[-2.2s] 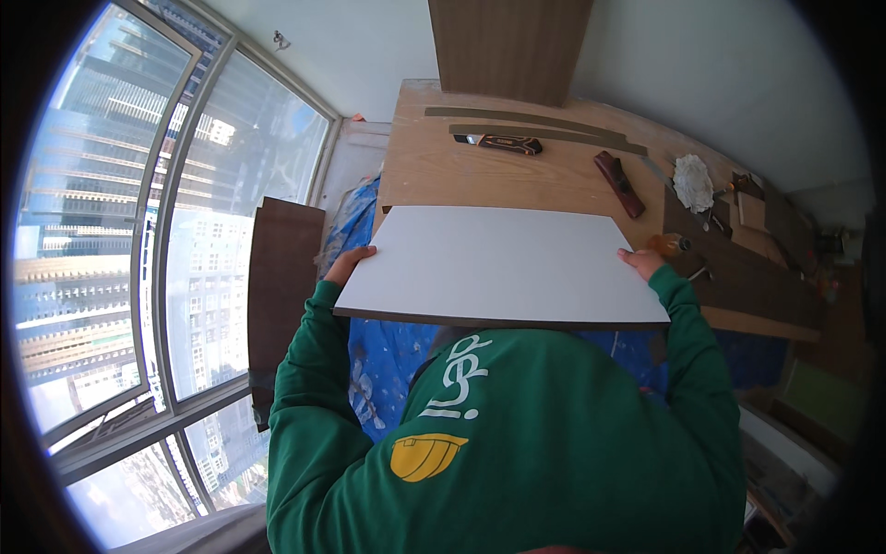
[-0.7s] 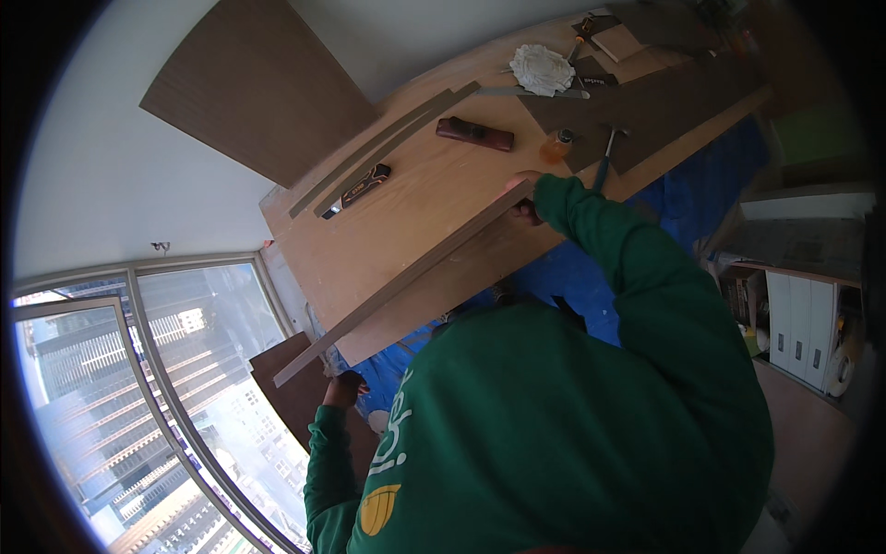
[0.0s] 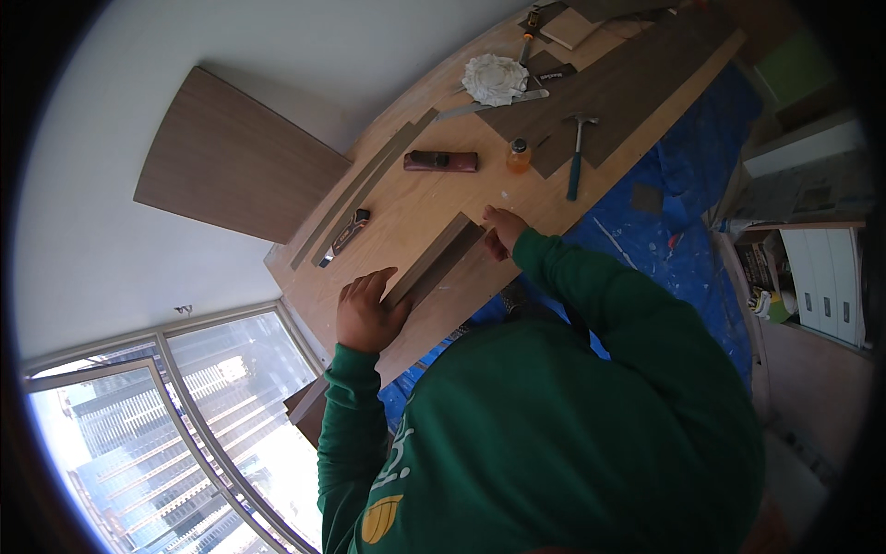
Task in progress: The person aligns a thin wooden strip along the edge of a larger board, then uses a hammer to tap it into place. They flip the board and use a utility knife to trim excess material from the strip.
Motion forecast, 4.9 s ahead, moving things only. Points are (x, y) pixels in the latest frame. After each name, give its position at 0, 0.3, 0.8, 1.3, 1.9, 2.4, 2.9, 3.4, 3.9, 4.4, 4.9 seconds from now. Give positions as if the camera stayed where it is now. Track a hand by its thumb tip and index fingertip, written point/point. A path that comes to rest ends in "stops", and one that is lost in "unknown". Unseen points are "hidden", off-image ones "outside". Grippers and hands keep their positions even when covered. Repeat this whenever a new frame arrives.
white and wood-grain laminated board: (422, 280) (417, 283) (429, 277) (366, 348) (375, 354) (371, 337) (442, 246) (465, 225) stops
black and orange utility knife: (345, 237) (345, 237) (345, 237) (345, 237) (351, 240) (373, 160) (547, 203) (532, 254) (509, 251) (506, 242) (509, 256)
left hand: (408, 300)/(393, 271) (412, 300)/(400, 277) (428, 293)/(414, 280) (434, 297)/(425, 287) (446, 307)/(437, 303) (429, 294)/(424, 281) (428, 272)/(431, 222) (459, 240)/(460, 217) (459, 249)/(462, 220) (454, 252)/(464, 215) (449, 255)/(461, 215)
right hand: (488, 210)/(483, 228) (529, 270)/(534, 275) (537, 241)/(542, 249) (378, 215)/(381, 198) (370, 230)/(356, 221) (391, 177)/(403, 173) (546, 211)/(536, 222) (532, 259)/(529, 254) (513, 257)/(509, 249) (502, 249)/(505, 251) (510, 259)/(508, 255)

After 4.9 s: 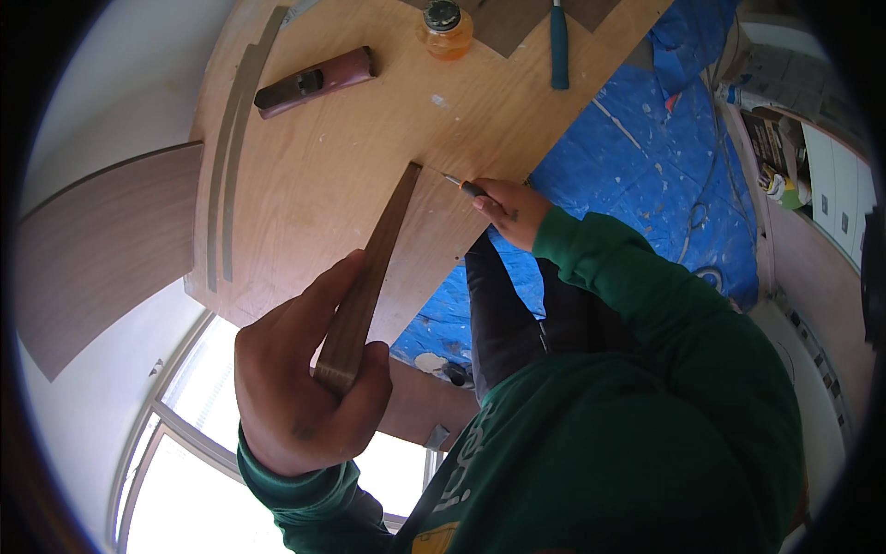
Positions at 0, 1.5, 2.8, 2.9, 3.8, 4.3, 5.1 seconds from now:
white and wood-grain laminated board: (367, 284) (373, 283) (373, 271) (376, 270) (387, 254) (396, 261) (401, 261)
black and orange utility knife: (471, 190) (477, 194) (485, 192) (484, 189) (472, 193) (486, 208) (476, 200)
left hand: (359, 359)/(350, 257) (360, 360)/(358, 256) (368, 361)/(369, 262) (369, 361)/(370, 262) (392, 370)/(388, 280) (391, 372)/(400, 277) (403, 376)/(403, 285)
right hand: (476, 201)/(469, 188) (493, 204)/(484, 198) (497, 202)/(485, 187) (495, 201)/(483, 186) (485, 204)/(474, 191) (498, 214)/(486, 200) (491, 209)/(480, 198)

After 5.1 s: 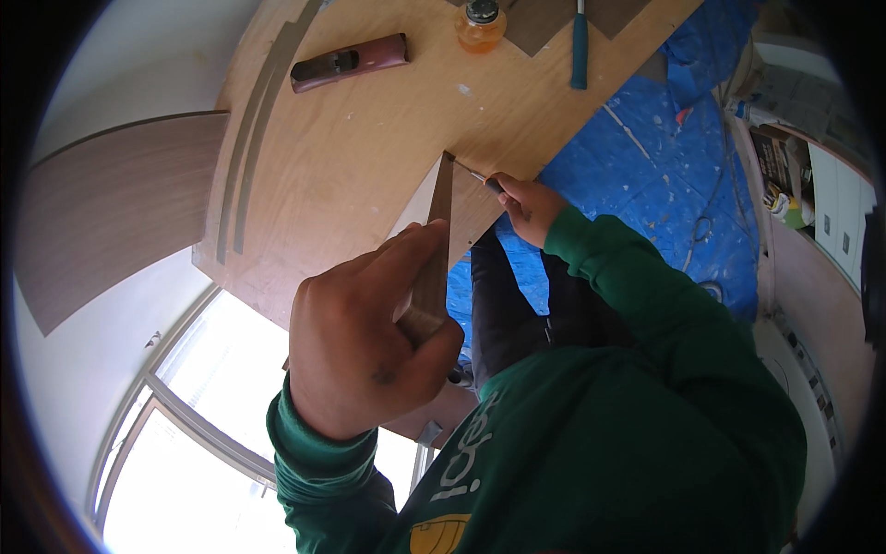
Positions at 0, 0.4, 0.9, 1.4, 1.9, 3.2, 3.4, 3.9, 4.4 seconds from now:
white and wood-grain laminated board: (432, 215) (431, 212) (429, 216) (434, 218) (414, 245) (344, 362) (342, 348) (316, 391) (331, 322)
black and orange utility knife: (493, 186) (497, 179) (502, 188) (469, 109) (502, 111) stops
left hand: (423, 327)/(432, 237) (416, 323)/(438, 231) (434, 328)/(454, 237) (440, 326)/(451, 243) (403, 293)/(410, 216) (345, 367)/(317, 371) (338, 358)/(308, 362) (324, 384)/(269, 398) (457, 401)/(453, 394)
right hand: (506, 196)/(496, 186) (506, 193)/(496, 179) (512, 202)/(502, 188) (478, 124)/(478, 98) (466, 166)/(454, 153) (623, 174)/(628, 167) (548, 199)/(567, 179) (334, 315)/(297, 294) (320, 329)/(296, 301)

